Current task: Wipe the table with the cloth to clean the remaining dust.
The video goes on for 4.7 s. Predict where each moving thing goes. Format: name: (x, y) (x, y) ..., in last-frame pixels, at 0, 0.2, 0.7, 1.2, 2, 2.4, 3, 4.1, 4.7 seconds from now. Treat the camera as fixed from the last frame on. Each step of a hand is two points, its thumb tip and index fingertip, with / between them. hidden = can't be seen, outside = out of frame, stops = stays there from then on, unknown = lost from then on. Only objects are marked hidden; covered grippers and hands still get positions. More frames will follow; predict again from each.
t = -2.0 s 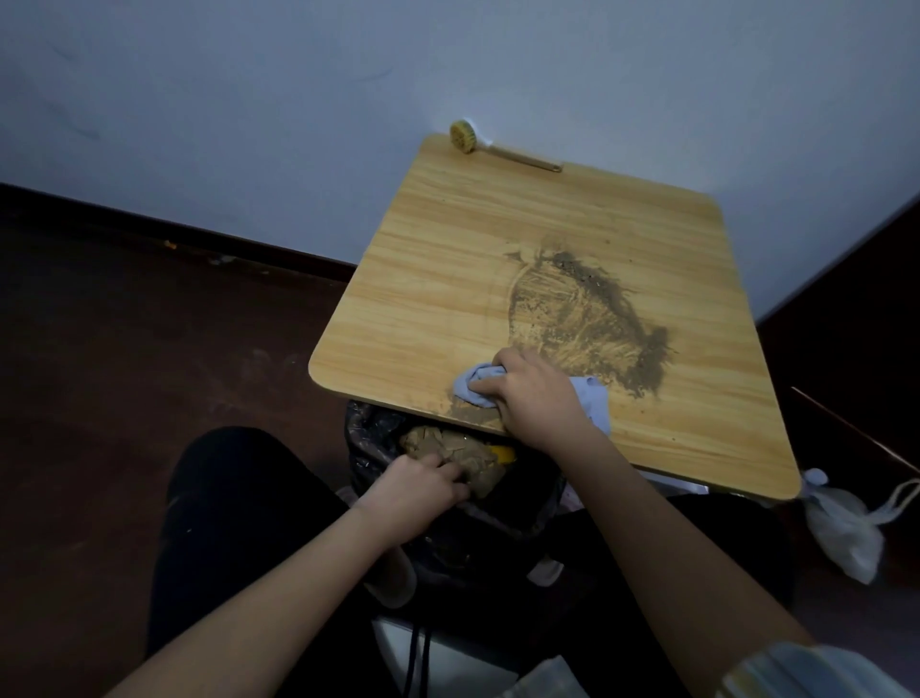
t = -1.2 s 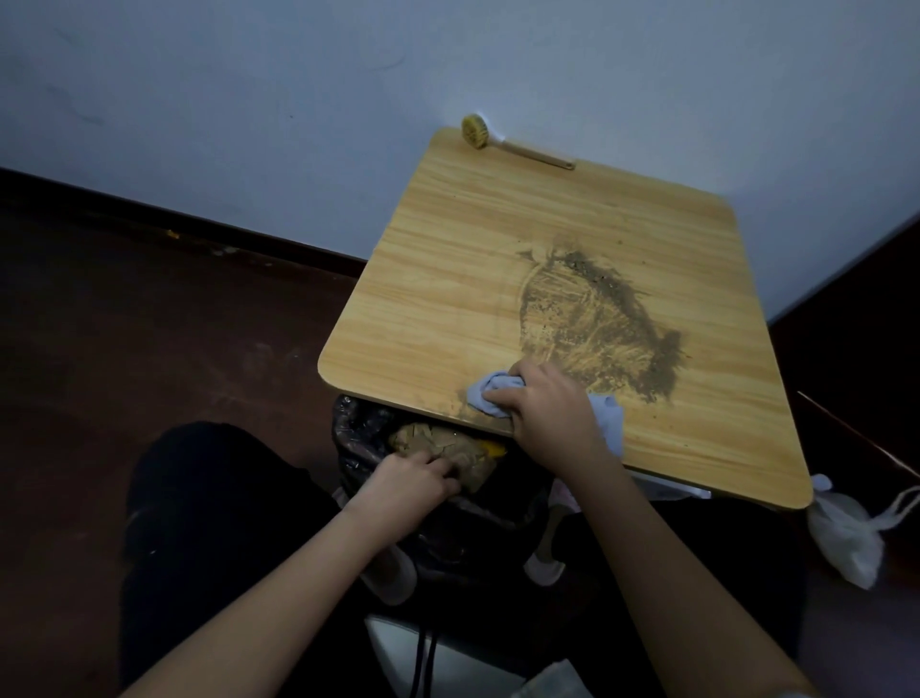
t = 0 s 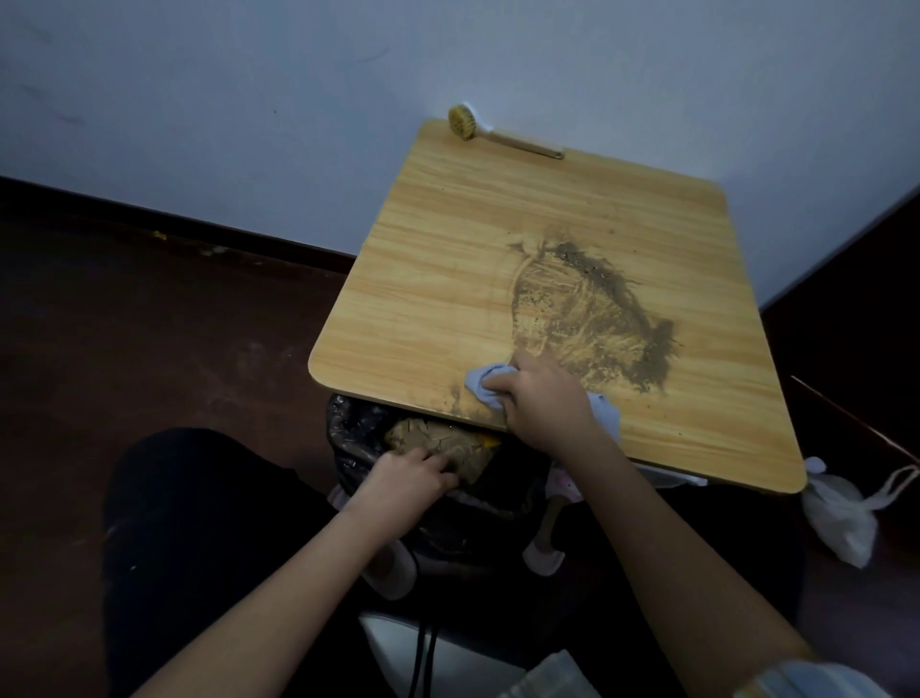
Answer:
light blue cloth: (492, 384) (492, 379) (490, 383) (481, 396) (465, 360) (454, 391) (449, 346) (451, 362) (472, 356)
left hand: (437, 479)/(455, 470) (438, 483)/(455, 476) (437, 481)/(454, 473) (436, 478)/(453, 471) (432, 483)/(451, 476) (430, 480)/(452, 470) (424, 484)/(442, 476) (413, 485)/(441, 471) (422, 478)/(444, 469)
right hand: (506, 385)/(487, 385) (506, 377)/(484, 372) (505, 383)/(488, 385) (487, 395)/(473, 393) (492, 365)/(470, 373) (468, 391)/(448, 396) (471, 350)/(444, 348) (473, 360)/(451, 367) (491, 358)/(466, 354)

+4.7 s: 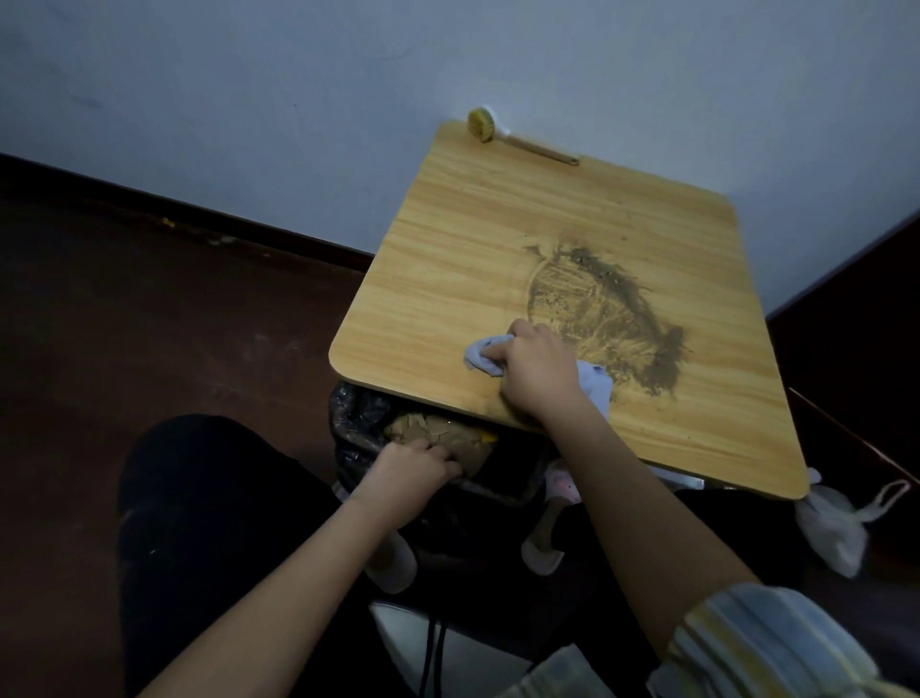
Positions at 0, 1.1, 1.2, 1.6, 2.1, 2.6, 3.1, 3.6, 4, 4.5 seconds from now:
light blue cloth: (489, 354) (494, 368) (490, 387) (504, 381) (500, 385) (608, 425) (622, 441) (585, 371) (674, 366) (696, 375)
trash bin with black liner: (438, 462) (444, 463) (443, 465) (452, 465) (459, 468) (466, 475) (471, 484) (487, 485) (506, 483) (517, 486)
left hand: (435, 472)/(456, 464) (437, 475)/(460, 468) (437, 473)/(459, 467) (445, 473)/(468, 467) (449, 479)/(476, 470) (458, 482)/(482, 476) (466, 484)/(489, 480) (484, 493)/(508, 489) (500, 495)/(525, 492) (501, 497)/(524, 495)
right hand: (508, 357)/(483, 352) (520, 374)/(497, 377) (516, 387)/(495, 394) (526, 384)/(496, 374) (525, 385)/(505, 392) (520, 441)/(509, 442) (523, 429)/(496, 426) (596, 372)/(580, 352) (693, 320)/(683, 303) (712, 338)/(708, 317)

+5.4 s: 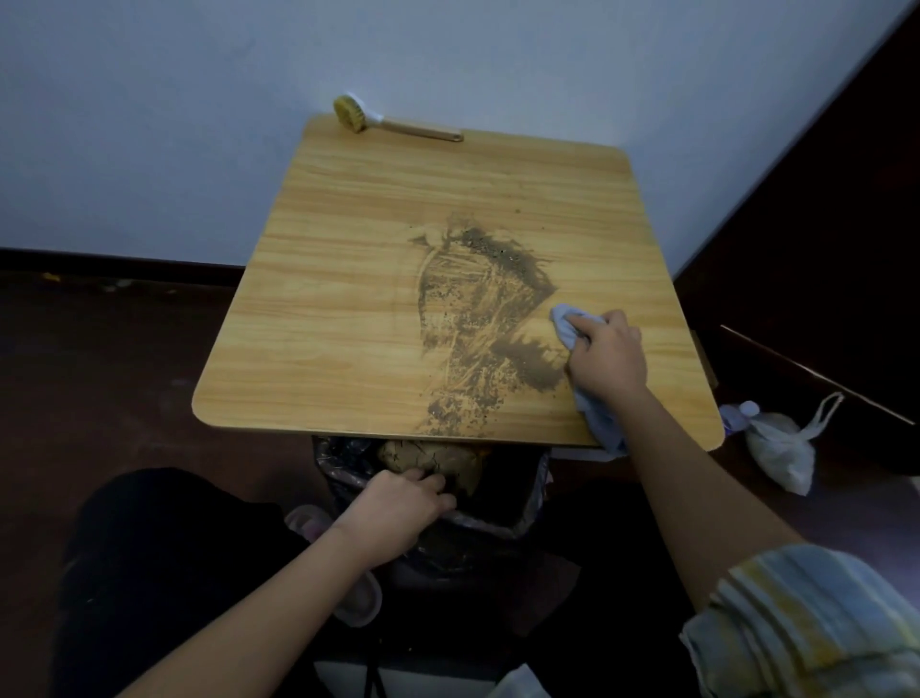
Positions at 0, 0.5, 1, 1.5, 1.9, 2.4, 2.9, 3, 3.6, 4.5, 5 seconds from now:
light blue cloth: (582, 363) (564, 364) (493, 340) (507, 347) (476, 341) (483, 344) (484, 361) (485, 357) (477, 356) (471, 364) (463, 394)
trash bin with black liner: (434, 492) (429, 493) (427, 494) (413, 495) stops
left hand: (423, 503)/(451, 493) (418, 503)/(448, 493) (419, 502)/(448, 491) (403, 505)/(434, 492) stops
right hand: (589, 333)/(569, 319) (566, 320)/(551, 299) (504, 346)/(489, 323) (517, 347)/(503, 326) (485, 341)/(469, 322) (498, 340)/(472, 323) (503, 355)/(469, 343) (504, 352)/(470, 340) (495, 355)/(463, 341) (489, 362)/(455, 355) (479, 396)/(446, 384)

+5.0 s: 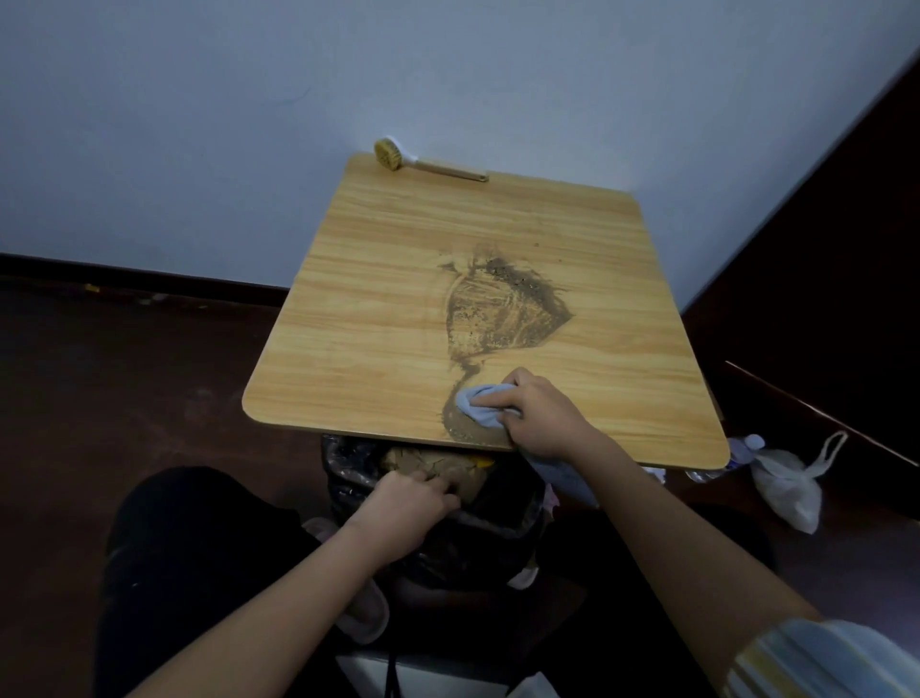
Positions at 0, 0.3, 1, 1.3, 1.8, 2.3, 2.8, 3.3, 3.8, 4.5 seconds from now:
light blue cloth: (487, 404) (478, 414) (494, 385) (536, 375) (491, 346) (449, 401) (455, 382) (449, 407) (447, 416) (502, 386)
trash bin with black liner: (434, 498) (434, 499) (432, 499) (431, 496) (429, 496) (421, 494) (417, 496) (415, 499) (419, 500) (423, 501)
left hand: (428, 506)/(454, 495) (430, 502)/(457, 495) (426, 501)/(455, 492) (422, 501)/(450, 493) (419, 500)/(444, 494) (411, 500)/(439, 492) (404, 502)/(432, 496) stops
right hand: (502, 407)/(471, 395) (496, 415)/(466, 406) (509, 386)/(479, 371) (535, 352)/(506, 332) (505, 346)/(482, 332) (470, 396)/(434, 402) (469, 379)/(440, 381) (466, 408)/(431, 412) (470, 415)/(432, 420) (518, 385)/(489, 375)

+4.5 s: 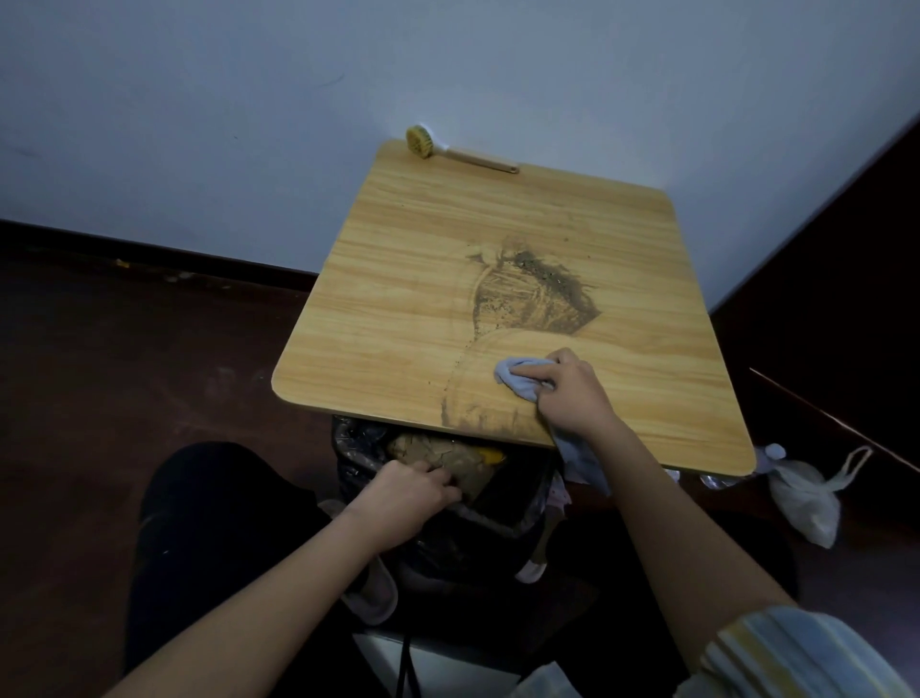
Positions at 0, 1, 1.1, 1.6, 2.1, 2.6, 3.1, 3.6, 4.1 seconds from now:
light blue cloth: (528, 380) (476, 424) (473, 429) (539, 375) (489, 367) (449, 405) (451, 437) (483, 397) (588, 375)
trash bin with black liner: (444, 489) (441, 495) (440, 496) (439, 493) (430, 489) (427, 489) (427, 491) (425, 490) (441, 489)
right hand: (543, 380)/(515, 369) (493, 427)/(460, 416) (491, 431)/(458, 418) (552, 372)/(528, 349) (504, 371)/(477, 353) (466, 404)/(431, 398) (464, 433)/(434, 428) (499, 398)/(474, 378) (602, 333)/(597, 315)

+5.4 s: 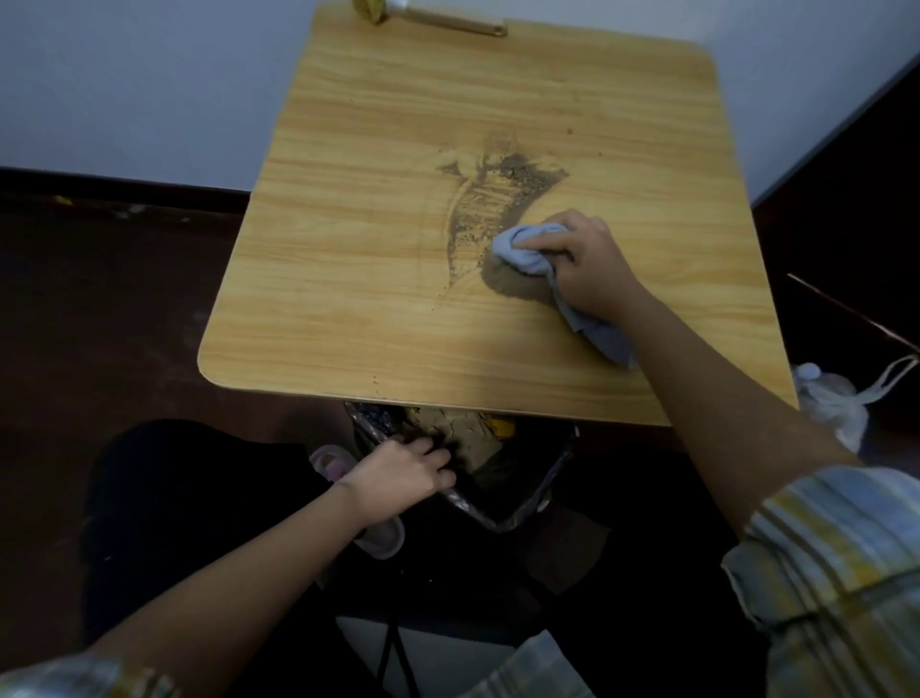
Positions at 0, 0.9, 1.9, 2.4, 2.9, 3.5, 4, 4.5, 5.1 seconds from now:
light blue cloth: (538, 259) (538, 285) (486, 337) (474, 350) (461, 364) (458, 369) (456, 374) (455, 379) (453, 386)
trash bin with black liner: (464, 458) (455, 462) (441, 465) (433, 466) (427, 467) (427, 466) (426, 466) stops
left hand: (411, 509)/(426, 503) (408, 520)/(425, 515) (417, 489)/(441, 483) (391, 530)/(419, 518) (407, 490)/(432, 484) (422, 477)/(444, 471) (417, 476)/(446, 468) stops
right hand: (556, 246)/(526, 241) (559, 276)/(526, 262) (506, 332)/(471, 323) (490, 349)/(456, 343) (483, 364)/(448, 361) (481, 371)/(444, 365) (479, 376)/(443, 373) (477, 380)/(441, 376) (475, 386)/(438, 383)

